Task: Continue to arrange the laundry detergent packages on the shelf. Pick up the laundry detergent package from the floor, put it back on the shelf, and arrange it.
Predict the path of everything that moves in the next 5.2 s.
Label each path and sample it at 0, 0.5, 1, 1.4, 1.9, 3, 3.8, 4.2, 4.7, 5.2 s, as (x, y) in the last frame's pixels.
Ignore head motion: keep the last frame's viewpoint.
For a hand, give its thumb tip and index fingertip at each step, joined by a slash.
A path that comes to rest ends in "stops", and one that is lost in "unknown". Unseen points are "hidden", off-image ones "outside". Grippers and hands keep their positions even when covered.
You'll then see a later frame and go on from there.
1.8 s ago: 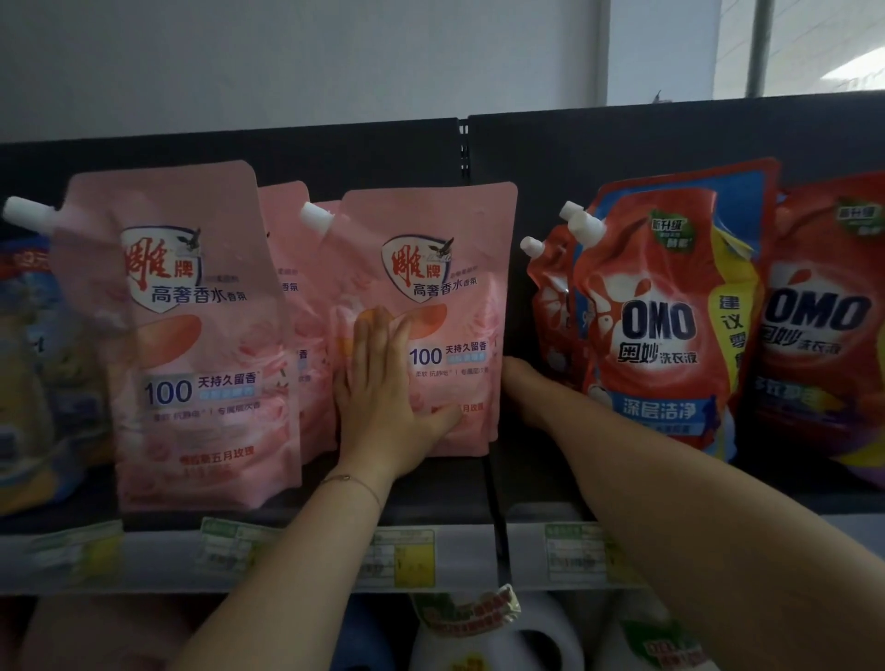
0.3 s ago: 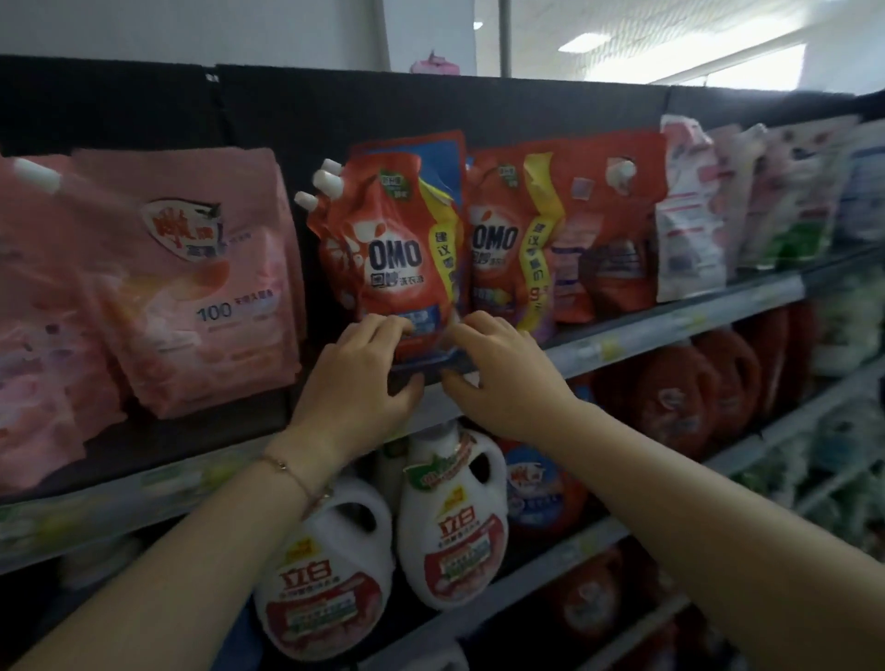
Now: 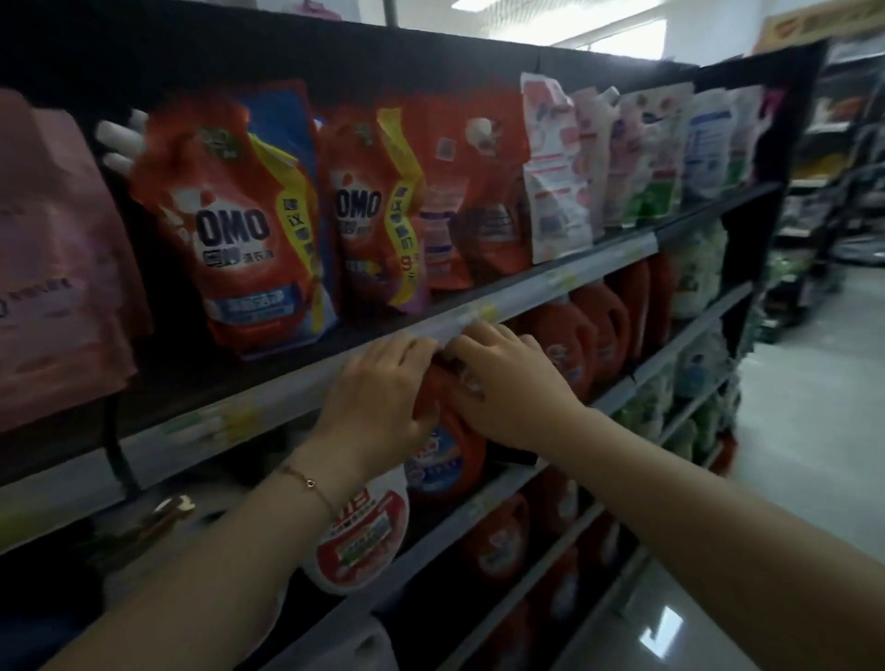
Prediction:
left hand: (442, 393)/(442, 338) (667, 459)/(672, 410) (752, 601)/(769, 559) outside outside outside outside outside outside outside
right hand: (445, 383)/(443, 352) (670, 451)/(667, 419) (764, 592)/(766, 571) outside outside outside outside outside outside outside

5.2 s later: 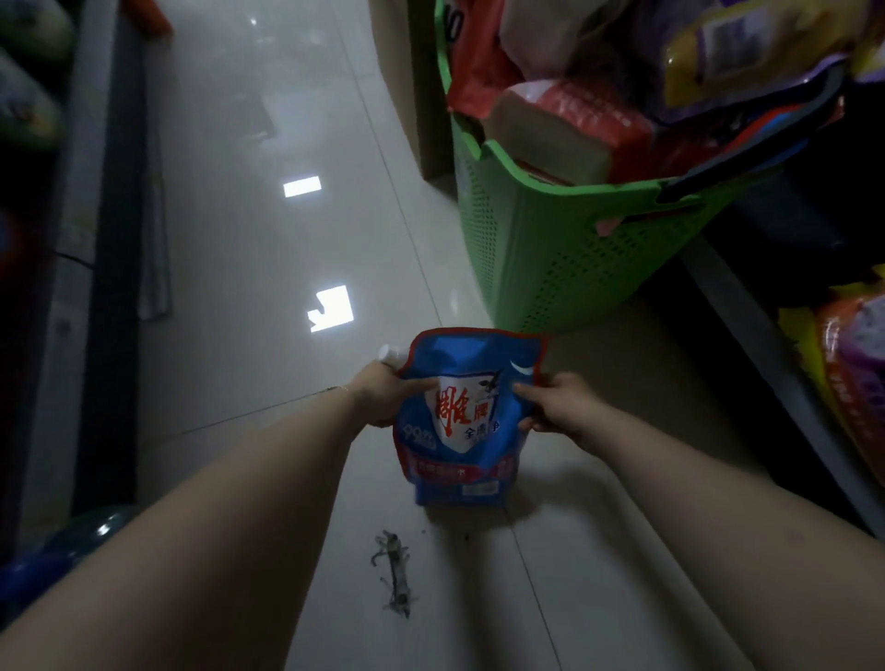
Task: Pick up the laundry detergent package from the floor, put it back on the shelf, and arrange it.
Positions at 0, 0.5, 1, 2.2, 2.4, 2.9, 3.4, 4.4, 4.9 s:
blue detergent pouch with red border: (466, 418) (368, 397) hidden hidden hidden hidden hidden hidden hidden
left hand: (432, 381)/(429, 383) (298, 367)/(311, 363) unknown
right hand: (512, 390)/(515, 392) (496, 367)/(484, 363) unknown

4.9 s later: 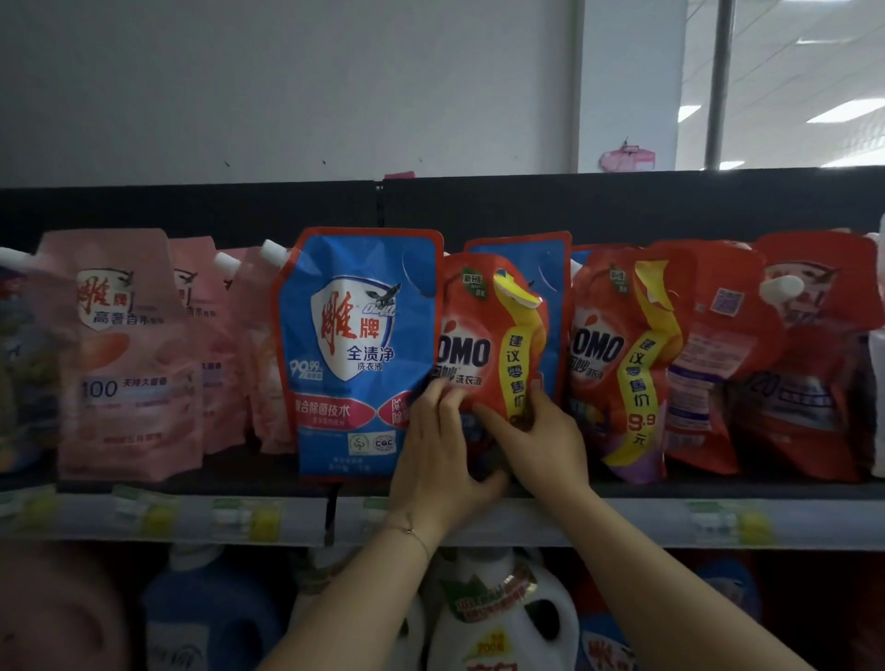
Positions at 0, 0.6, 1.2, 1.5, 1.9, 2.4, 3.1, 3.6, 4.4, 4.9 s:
red OMO pouch with blue label: (491, 353) (450, 357) (445, 356) (444, 356) (445, 355) (444, 354) (447, 353) (440, 357) (389, 374) (389, 374)
blue detergent pouch with red border: (539, 284) (514, 337) (484, 342) (498, 344) (495, 342) (497, 342) (499, 341) (505, 345) (543, 342) (523, 347)
red OMO pouch with purple label: (622, 362) (622, 362) (622, 362) (622, 362) (622, 362) (622, 362) (622, 362) (622, 362) (637, 353) (643, 364)
left hand: (507, 458)/(464, 386) (459, 411)/(420, 370) (457, 412)/(420, 374) (458, 413)/(419, 373) (474, 421)/(422, 372) (475, 421)/(423, 371) (476, 424)/(422, 373) (476, 425)/(425, 368) (536, 410)/(527, 395) (513, 376)/(480, 364)
right hand: (476, 402)/(498, 392) (519, 405)/(527, 382) (477, 413)/(491, 402) (475, 418)/(516, 384) (482, 419)/(505, 394) (467, 413)/(513, 384) (472, 414)/(517, 389) (473, 424)/(517, 383) (556, 429)/(564, 428) (634, 444)/(666, 439)

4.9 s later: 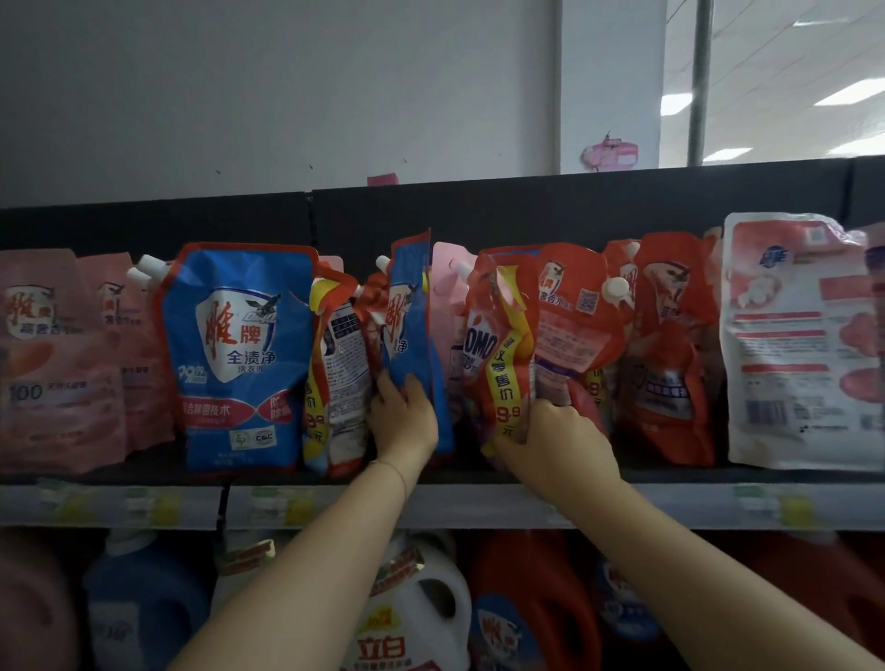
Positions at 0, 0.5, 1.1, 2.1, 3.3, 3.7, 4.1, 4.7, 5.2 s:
blue detergent pouch with red border: (411, 346) (412, 342) (412, 344) (453, 337) (476, 346) stops
red OMO pouch with purple label: (498, 360) (484, 356) (476, 350) (493, 278) (301, 340) (312, 343) (327, 339) (350, 334) (360, 326)
left hand: (405, 373)/(383, 362) (407, 373)/(388, 363) (417, 368)/(392, 363) (472, 383)/(435, 379) (325, 367)/(339, 362) (351, 384)/(321, 359) (382, 415)/(346, 364) (384, 396)/(397, 335) (403, 397)/(402, 332)
right hand: (492, 433)/(526, 429) (465, 428)/(519, 375) (472, 417)/(509, 360) (493, 376)/(533, 302) (345, 400)/(373, 343) (352, 388)/(389, 346) (374, 392)/(408, 342) (396, 381)/(441, 331) (384, 391)/(442, 337)

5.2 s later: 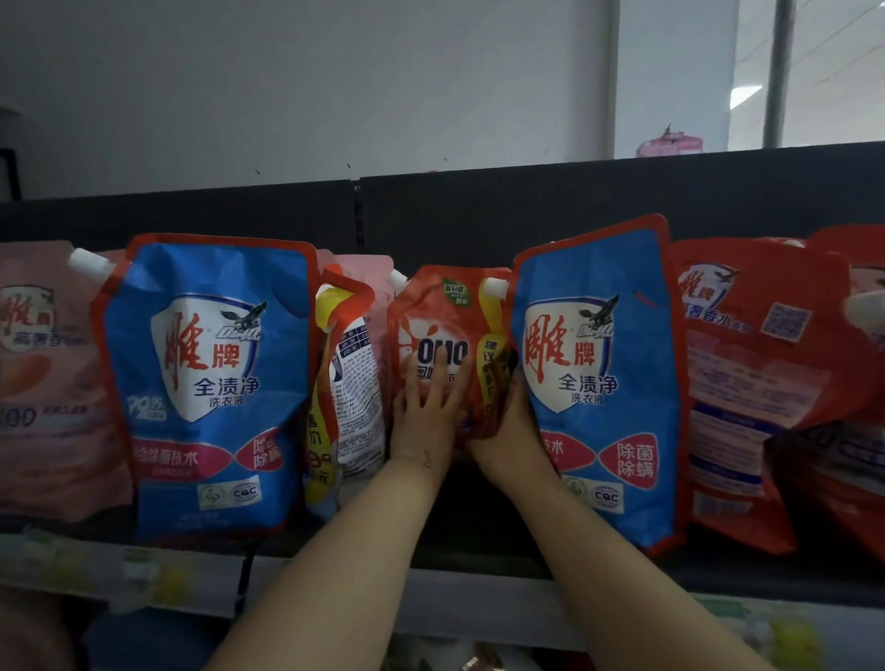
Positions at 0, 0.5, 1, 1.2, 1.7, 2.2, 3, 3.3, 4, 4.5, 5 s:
red OMO pouch with blue label: (344, 394) (344, 394) (344, 394) (344, 394) (346, 389) (410, 387) (439, 382) (438, 380) (435, 367) (429, 373) (435, 380)
red OMO pouch with purple label: (449, 360) (440, 348) (390, 372) (251, 419) stops
left hand: (464, 430)/(467, 351) (473, 425)/(484, 362) (447, 458)/(466, 401) (429, 483)/(455, 431) (293, 498)/(297, 475) (356, 494)/(371, 418) (430, 474)/(411, 368) (438, 490)/(437, 359) (435, 451)/(429, 349) (457, 463)/(445, 392) (636, 501)/(617, 481)
right hand: (444, 426)/(516, 357) (465, 430)/(518, 358) (444, 429)/(470, 394) (423, 444)/(420, 433) (317, 470)/(379, 419) (431, 464)/(456, 425) (444, 484)/(409, 390) (464, 482)/(459, 361) (444, 435)/(452, 350) (456, 442)/(444, 389) (659, 490)/(691, 497)

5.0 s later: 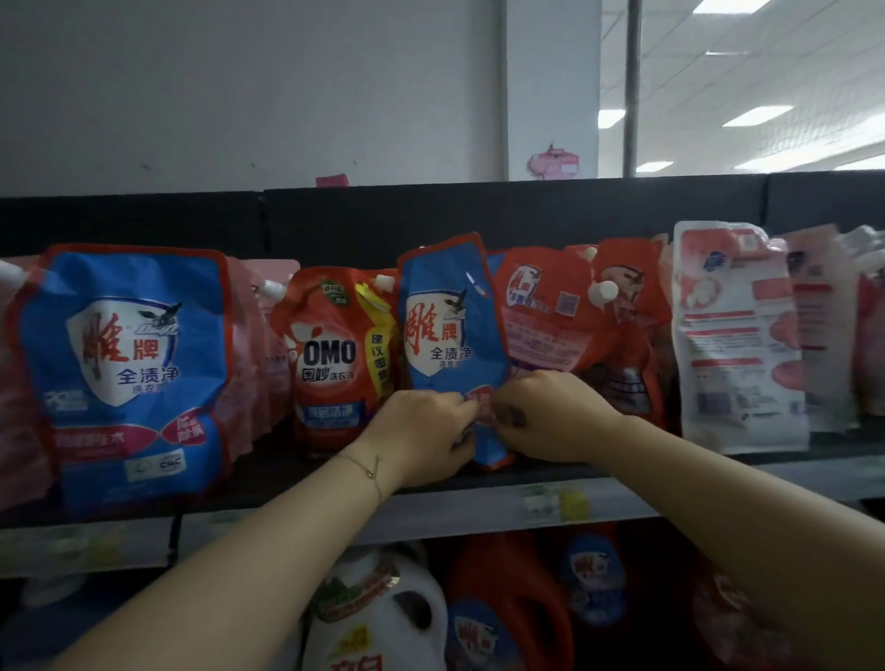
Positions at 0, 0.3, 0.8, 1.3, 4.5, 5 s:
red detergent pouch with QR code: (550, 332) (551, 347) (538, 347) (544, 352) (560, 362) (542, 371)
left hand: (477, 427)/(469, 418) (526, 416)/(512, 406) (523, 420)/(506, 400) (508, 436)/(479, 381) (520, 343)/(533, 372) (592, 421)/(520, 353)
right hand: (493, 419)/(512, 421) (543, 400)/(578, 419) (524, 372)/(532, 362) (554, 357)/(559, 373) (561, 331)/(553, 378) (548, 344)/(546, 368)

